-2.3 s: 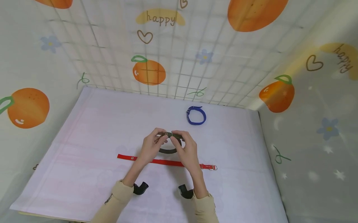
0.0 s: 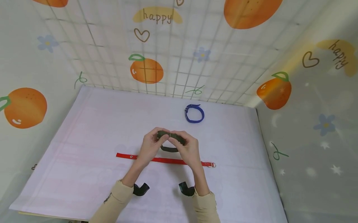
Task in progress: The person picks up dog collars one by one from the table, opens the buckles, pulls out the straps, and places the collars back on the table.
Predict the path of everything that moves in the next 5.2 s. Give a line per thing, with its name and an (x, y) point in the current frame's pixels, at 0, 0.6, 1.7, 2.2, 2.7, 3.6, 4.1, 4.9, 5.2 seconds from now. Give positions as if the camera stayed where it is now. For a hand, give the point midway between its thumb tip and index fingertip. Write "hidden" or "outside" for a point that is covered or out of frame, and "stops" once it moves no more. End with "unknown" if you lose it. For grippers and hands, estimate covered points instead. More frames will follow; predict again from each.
dark green dog collar: (170, 141) (170, 140) (170, 140) (170, 140) (170, 143) (169, 143) (169, 145) (167, 148) (167, 150)

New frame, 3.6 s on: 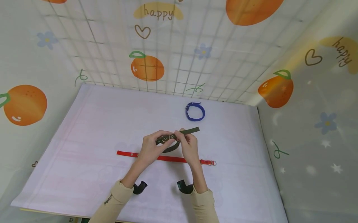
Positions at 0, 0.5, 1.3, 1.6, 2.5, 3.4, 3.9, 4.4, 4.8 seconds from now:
dark green dog collar: (169, 141) (169, 143) (167, 146) (167, 148) (168, 149) (168, 148) (168, 149) (168, 148) (170, 146)
left hand: (184, 137) (183, 136) (179, 132) (178, 132) (178, 132) (180, 134) stops
right hand: (188, 134) (186, 132) (181, 134) (180, 135) (180, 134) (183, 136) (185, 134) (183, 138) (186, 137)

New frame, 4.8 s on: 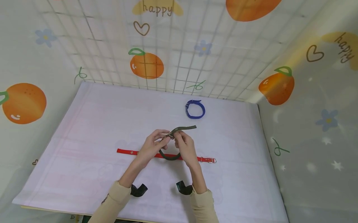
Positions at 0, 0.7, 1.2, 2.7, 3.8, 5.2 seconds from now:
right hand: (186, 135) (187, 134) (189, 133) (191, 132) stops

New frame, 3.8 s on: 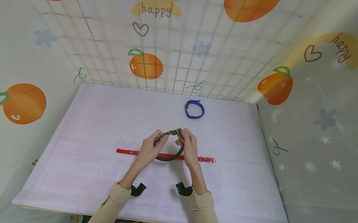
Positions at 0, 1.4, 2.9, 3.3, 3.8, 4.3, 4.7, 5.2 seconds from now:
dark green dog collar: (169, 145) (169, 148) (171, 144) (167, 148) (166, 150) stops
left hand: (178, 138) (179, 140) (142, 137) (139, 137) (137, 141) (136, 142) (135, 142) (138, 137)
right hand: (192, 133) (192, 134) (225, 138) (220, 147) (219, 150) (218, 151) (219, 151) (220, 148)

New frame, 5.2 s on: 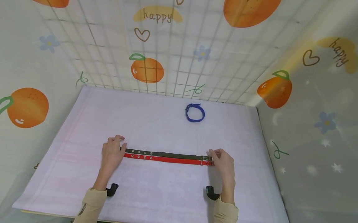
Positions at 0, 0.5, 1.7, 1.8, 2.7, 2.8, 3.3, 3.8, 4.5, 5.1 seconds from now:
blue dog collar: (195, 113) (195, 113) (195, 113) (195, 113) (193, 116) (192, 117) (187, 122) (181, 128) (177, 136) (173, 142)
left hand: (139, 140) (162, 130) (198, 113) (199, 112) (194, 114) (193, 115) (190, 119) (184, 122) (182, 129) (183, 137)
right hand: (221, 151) (222, 139) (214, 115) (213, 115) (212, 118) (211, 119) (206, 124) (200, 128) (196, 136) (193, 131)

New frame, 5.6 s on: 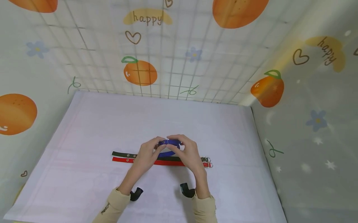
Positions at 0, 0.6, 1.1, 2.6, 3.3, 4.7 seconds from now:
left hand: (178, 143) (178, 142) (178, 141) (178, 140) (172, 136) (176, 140)

